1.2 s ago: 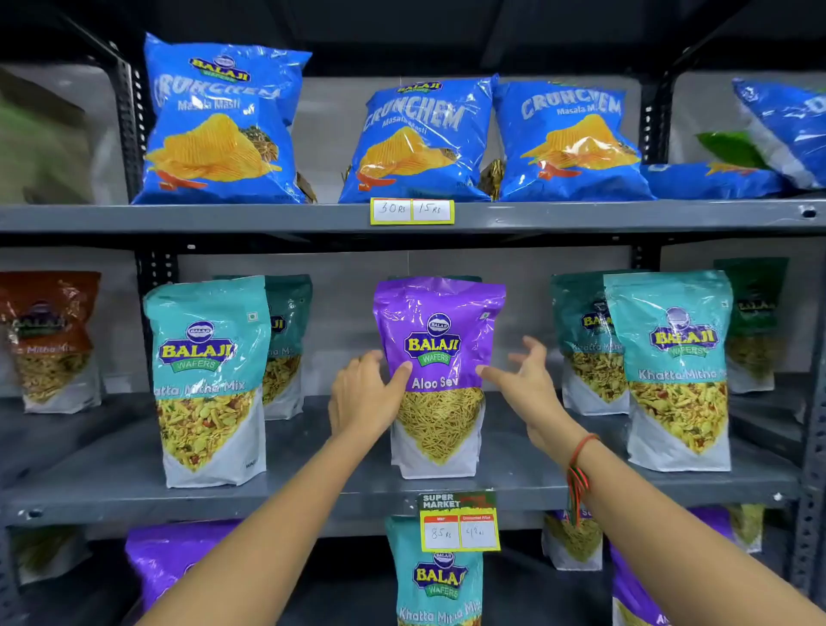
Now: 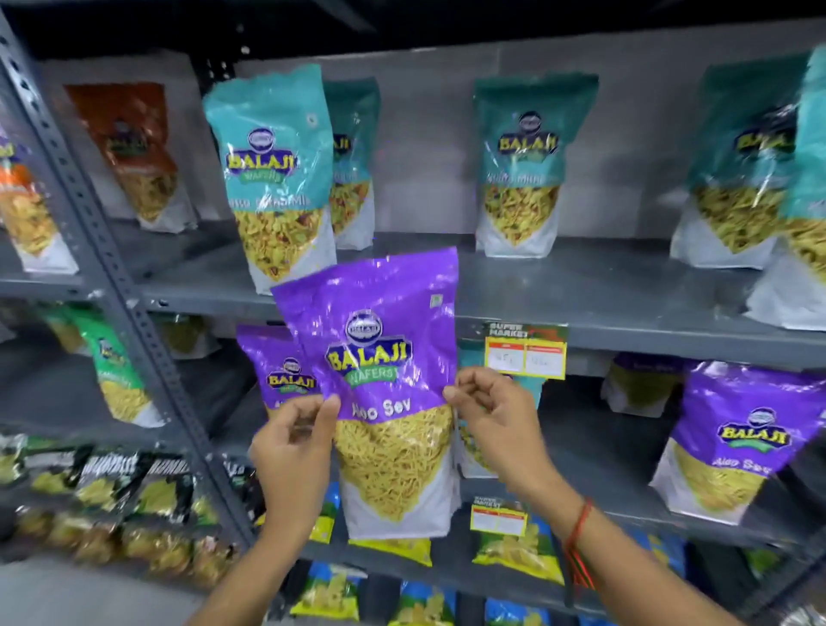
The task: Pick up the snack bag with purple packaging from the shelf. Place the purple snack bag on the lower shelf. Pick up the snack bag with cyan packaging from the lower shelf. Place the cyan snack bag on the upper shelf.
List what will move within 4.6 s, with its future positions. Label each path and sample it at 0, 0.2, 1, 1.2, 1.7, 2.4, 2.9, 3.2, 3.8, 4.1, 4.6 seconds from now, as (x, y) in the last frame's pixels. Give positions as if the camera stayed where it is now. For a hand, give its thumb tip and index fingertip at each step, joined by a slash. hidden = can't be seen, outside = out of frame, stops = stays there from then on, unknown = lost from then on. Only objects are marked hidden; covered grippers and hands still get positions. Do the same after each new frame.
purple Aloo Sev snack bag: (383, 400) (378, 433) (388, 410) stops
cyan Khatta Mitha Mix snack bag: (497, 403) (497, 403) (497, 403) (497, 403) (498, 412) (514, 487) (528, 317) (515, 209) (501, 200) (500, 201) (513, 200)
left hand: (330, 400)/(334, 409) (334, 438)/(333, 439) (357, 419)/(352, 417) (403, 421)/(392, 416) (465, 402)/(462, 414) (478, 482)/(468, 501) (465, 295)/(467, 303) (457, 166)/(459, 201) (453, 177)/(454, 183) (463, 226)/(429, 197) (484, 286)/(463, 254)
right hand: (445, 391)/(447, 395) (427, 431)/(433, 442) (429, 418)/(428, 416) (476, 408)/(475, 406) (532, 411)/(528, 418) (561, 473)/(557, 486) (598, 299)/(595, 318) (576, 176)/(571, 193) (558, 185)/(548, 191) (520, 244)/(550, 215) (512, 298)/(532, 256)

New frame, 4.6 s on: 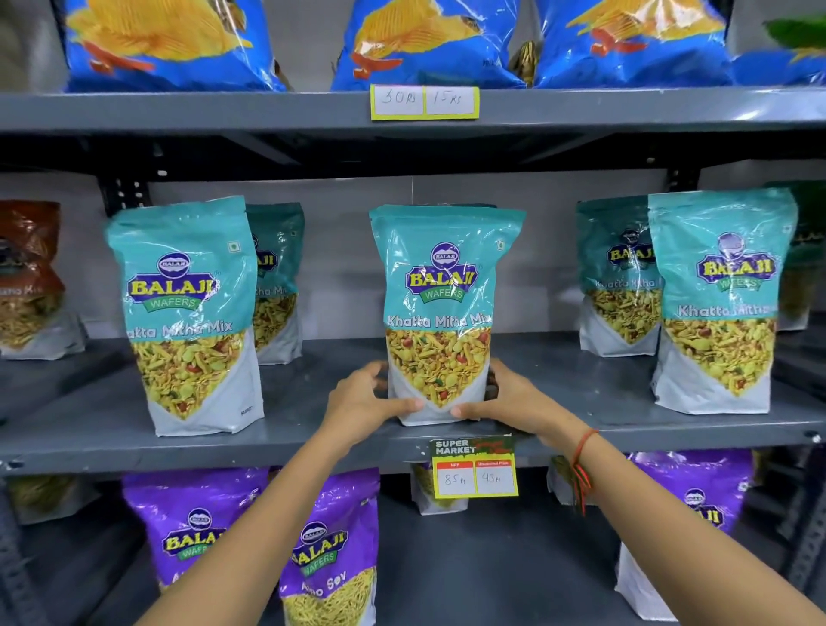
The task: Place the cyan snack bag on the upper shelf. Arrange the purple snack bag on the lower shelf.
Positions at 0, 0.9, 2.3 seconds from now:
purple Aloo Sev snack bag: (329, 561) (329, 561) (411, 544)
cyan Khatta Mitha Mix snack bag: (440, 315) (463, 311) (463, 311)
left hand: (424, 404)/(398, 369) (397, 390)/(365, 358) (398, 616)/(381, 582)
right hand: (452, 413)/(465, 365) (460, 393)/(494, 345) (430, 611)/(443, 575)

